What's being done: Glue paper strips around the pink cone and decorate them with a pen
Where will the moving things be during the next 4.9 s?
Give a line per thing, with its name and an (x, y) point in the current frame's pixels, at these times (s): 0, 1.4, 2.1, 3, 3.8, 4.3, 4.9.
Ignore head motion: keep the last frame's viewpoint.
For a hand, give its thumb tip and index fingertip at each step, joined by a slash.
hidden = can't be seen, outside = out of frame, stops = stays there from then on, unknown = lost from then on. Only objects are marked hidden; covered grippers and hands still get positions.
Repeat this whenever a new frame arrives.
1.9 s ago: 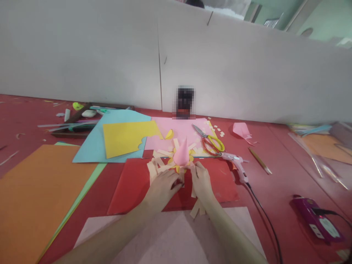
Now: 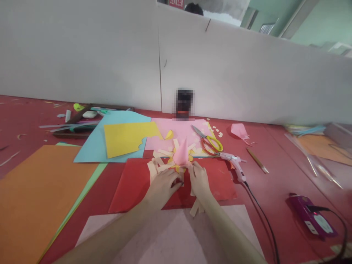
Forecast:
beige paper strip: (181, 175) (182, 175) (195, 157) stops
beige paper strip: (193, 191) (193, 191) (193, 191) (193, 191) (197, 184) (195, 185) (185, 184)
left hand: (146, 185)/(145, 187) (151, 137)/(147, 137) (149, 134)/(147, 137) (144, 160)/(145, 162) (147, 196)/(154, 198) (144, 196)/(154, 193) (145, 195)/(149, 198)
right hand: (156, 167)/(150, 176) (188, 160)/(177, 167) (186, 160)/(177, 168) (180, 161)/(171, 169) (170, 166)/(165, 176) (211, 164)/(215, 161) (203, 164)/(202, 169)

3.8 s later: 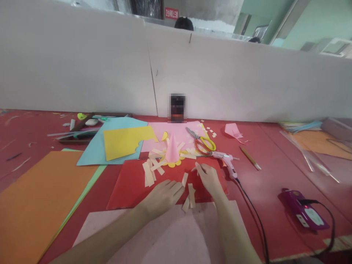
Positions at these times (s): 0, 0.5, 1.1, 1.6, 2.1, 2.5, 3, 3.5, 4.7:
pink hot glue gun: (227, 160) (227, 160) (225, 156) (224, 155) (218, 154) (214, 154) (211, 154) (199, 153) (197, 157)
beige paper strip: (184, 180) (181, 180) (173, 180) (167, 188) stops
beige paper strip: (186, 204) (186, 204) (186, 204) (188, 201) (189, 199) (189, 199) (180, 176) stops
beige paper strip: (191, 196) (191, 196) (191, 196) (191, 196) (194, 204) stops
left hand: (140, 194)/(148, 196) (138, 194)/(147, 191) (138, 194)/(142, 196) (155, 238)/(163, 216) (155, 219)/(161, 208) (153, 208)/(158, 204) (144, 192)/(143, 183) (131, 178)/(133, 173) (132, 177)/(130, 162)
right hand: (162, 165)/(158, 175) (201, 161)/(207, 159) (196, 162)/(196, 168) (193, 161)/(194, 165) (188, 161)/(189, 164) (184, 161)/(185, 163) (181, 161)/(183, 163) (165, 166)/(173, 161) (166, 169)/(172, 163)

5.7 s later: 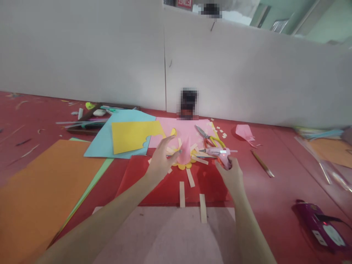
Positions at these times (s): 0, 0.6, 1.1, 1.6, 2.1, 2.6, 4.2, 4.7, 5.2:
pink hot glue gun: (220, 155) (202, 161) (201, 161) (203, 160) (202, 159) (204, 160) (232, 162) stops
beige paper strip: (182, 194) (182, 194) (182, 194) (182, 194) (182, 194) (182, 194) (180, 187) (181, 186) (182, 169)
left hand: (145, 155)/(143, 142) (141, 174)/(145, 173) (140, 174)/(146, 172) (140, 173)/(146, 172) (141, 173)/(146, 172) (140, 173)/(146, 172) (149, 205)/(149, 209) (144, 192)/(150, 192) (142, 180)/(148, 182)
right hand: (182, 165)/(190, 161) (173, 174)/(177, 168) (173, 174)/(177, 169) (173, 172)/(178, 167) (172, 170)/(178, 166) (172, 172)/(179, 166) (180, 166)/(179, 166) (166, 171)/(163, 170) (165, 171)/(162, 171)

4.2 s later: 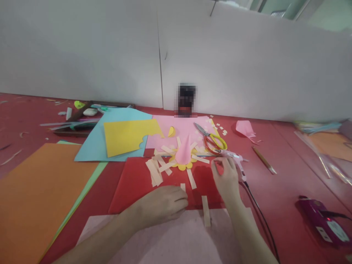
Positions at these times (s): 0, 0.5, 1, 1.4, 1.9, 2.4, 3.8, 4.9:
beige paper strip: (183, 190) (185, 190) (184, 171) (184, 171) (183, 172) (182, 173) (183, 176) (183, 176)
left hand: (151, 209)/(150, 213) (145, 195)/(151, 196) (142, 182)/(149, 184) (143, 181)/(149, 184) (145, 183)/(148, 185) (146, 184)/(146, 186) (146, 182)/(149, 181) (148, 187)/(152, 174)
right hand: (181, 165)/(180, 165) (167, 171)/(163, 171) (166, 171)/(163, 171) (165, 171)/(161, 170) (158, 173)/(151, 169) (156, 175)/(149, 170) (156, 175)/(149, 169) (159, 170)/(153, 168)

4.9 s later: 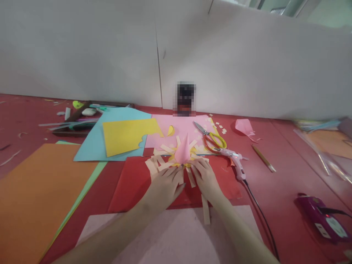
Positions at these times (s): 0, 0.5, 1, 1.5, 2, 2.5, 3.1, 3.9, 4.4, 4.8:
pink hot glue gun: (235, 158) (235, 158) (235, 158) (235, 158) (235, 158) (235, 158) (235, 157) (218, 158) (204, 159) (204, 157)
beige paper strip: (201, 158) (201, 158) (201, 158) (201, 158) (202, 148) hidden hidden hidden hidden hidden
beige paper strip: (181, 175) (181, 175) (183, 175) (183, 175) (208, 170) (203, 168) (199, 168) stops
left hand: (147, 185)/(151, 173) (151, 190)/(152, 175) (146, 169)/(147, 170) (155, 136)/(153, 137) (154, 128)/(153, 129) (152, 139)/(151, 135) (158, 191)/(156, 188) (144, 196)/(155, 193) (152, 193)/(152, 187) (143, 184)/(146, 174)
right hand: (158, 169)/(152, 166) (158, 169)/(151, 167) (190, 158)/(183, 155) (188, 158)/(181, 155) (191, 157)/(184, 153) (196, 158)/(191, 155) (199, 161)/(204, 164) unknown

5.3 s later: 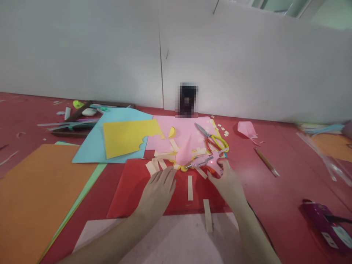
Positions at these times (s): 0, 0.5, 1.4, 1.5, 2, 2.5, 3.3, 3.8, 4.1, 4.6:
pink hot glue gun: (209, 161) (209, 161) (209, 161) (209, 161) (212, 162) (225, 162) (245, 162) stops
left hand: (138, 182)/(143, 174) (142, 184)/(147, 173) (144, 185)/(148, 174) (145, 185)/(148, 174) (145, 185)/(148, 174) (143, 184)/(147, 178) (157, 206)/(159, 201) (155, 204)/(160, 202) (149, 205)/(158, 201) (149, 203)/(158, 197)

